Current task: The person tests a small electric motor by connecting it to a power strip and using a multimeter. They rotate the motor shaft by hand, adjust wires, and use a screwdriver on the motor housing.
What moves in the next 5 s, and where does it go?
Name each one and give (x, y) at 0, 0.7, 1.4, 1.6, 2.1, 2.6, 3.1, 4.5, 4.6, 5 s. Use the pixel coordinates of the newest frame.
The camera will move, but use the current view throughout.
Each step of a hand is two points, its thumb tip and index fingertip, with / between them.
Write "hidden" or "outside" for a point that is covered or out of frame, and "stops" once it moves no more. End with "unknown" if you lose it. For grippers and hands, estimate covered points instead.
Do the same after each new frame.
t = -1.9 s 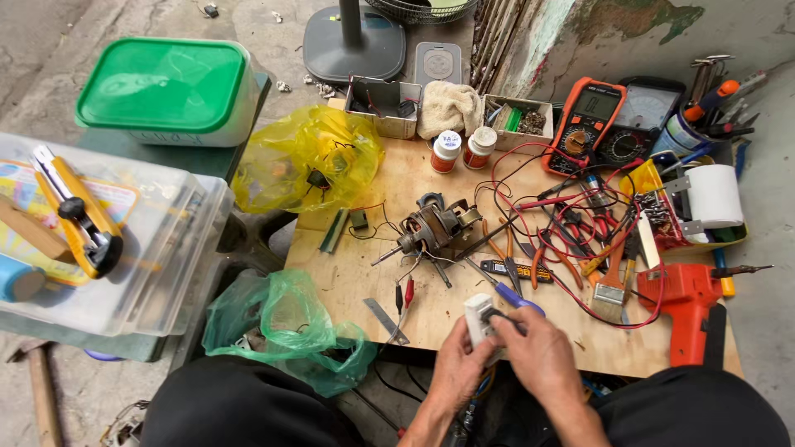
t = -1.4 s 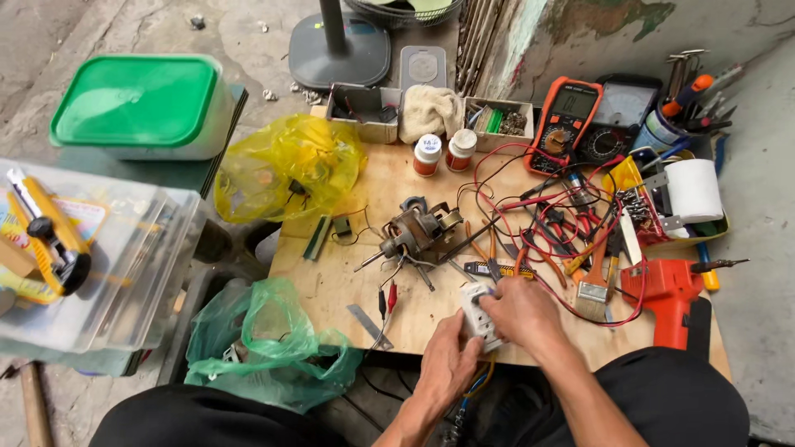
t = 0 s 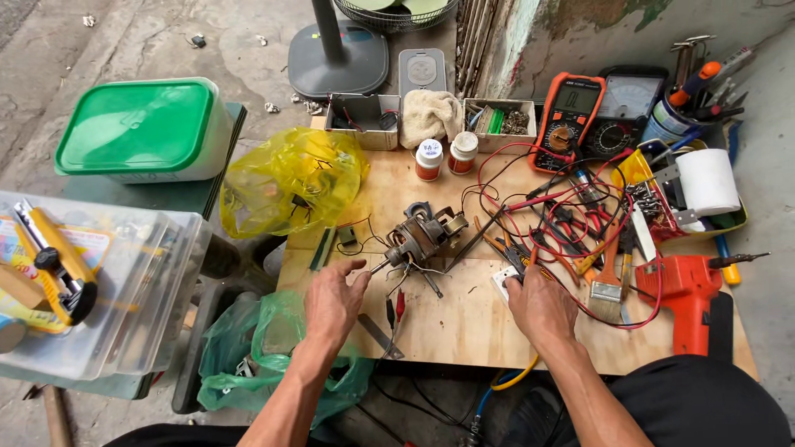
left hand: (368, 277)/(365, 264) (373, 274)/(376, 271) stops

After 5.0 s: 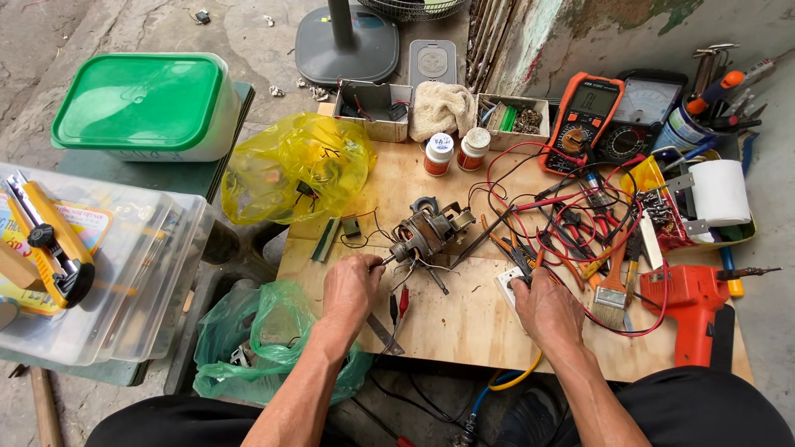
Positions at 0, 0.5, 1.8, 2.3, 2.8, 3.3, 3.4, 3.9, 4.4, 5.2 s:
white power strip: (509, 286) (509, 286) (510, 285) (509, 285) (509, 284) (509, 285) (509, 286) (490, 306) (454, 327) (448, 331)
black power plug: (522, 281) (521, 282) (522, 281) (522, 282) (521, 281) (522, 282) (522, 282) (499, 304) (466, 327) (462, 330)
left hand: (381, 270)/(381, 266) (359, 265)/(361, 263) (381, 269)/(383, 265) (381, 270)/(382, 265) (381, 270)/(382, 265) (382, 269)/(383, 264) (380, 270)/(383, 264) (431, 338)/(425, 342) (452, 349)/(443, 314) (460, 342)/(454, 329)
right hand: (516, 281)/(531, 287) (516, 281)/(532, 287) (515, 281)/(532, 287) (515, 281)/(531, 288) (516, 281)/(531, 287) (515, 282)/(531, 287) (515, 282)/(531, 287) (493, 303)/(509, 312) (464, 337)/(477, 335) (459, 338)/(472, 333)

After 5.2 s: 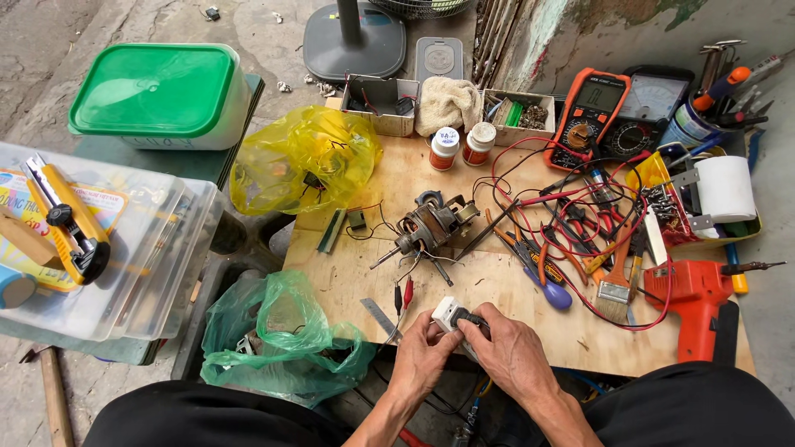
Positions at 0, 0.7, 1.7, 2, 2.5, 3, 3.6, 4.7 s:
white power strip: (451, 320) (451, 319) (451, 318) (450, 319) (460, 310) (448, 332) (435, 330) (429, 331)
black power plug: (465, 319) (464, 318) (464, 317) (464, 317) (474, 316) (456, 341) (444, 348) (439, 347)
left hand: (462, 331)/(457, 318) (462, 330)/(457, 313) (462, 330)/(457, 314) (464, 330)/(455, 324) (464, 330)/(460, 298) (444, 301)/(473, 315) (419, 294)/(452, 339) (406, 292)/(447, 329)
right hand: (462, 328)/(475, 323) (461, 326)/(478, 325) (460, 325)/(477, 323) (460, 326)/(476, 325) (469, 316)/(469, 342) (454, 348)/(456, 369) (442, 343)/(440, 363) (440, 344)/(450, 369)

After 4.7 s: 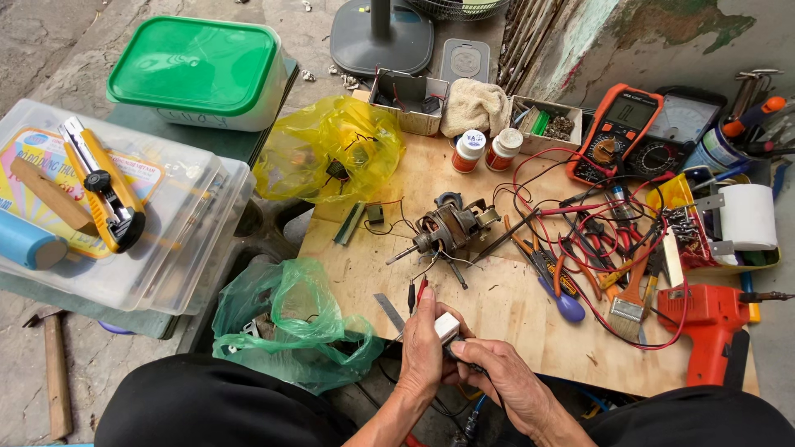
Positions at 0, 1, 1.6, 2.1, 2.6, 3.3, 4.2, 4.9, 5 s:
right hand: (455, 345)/(464, 370) (454, 342)/(465, 366) (452, 343)/(460, 365) (452, 342)/(460, 365) (451, 344)/(458, 365) (451, 342)/(453, 361) (477, 245)/(444, 199) stops

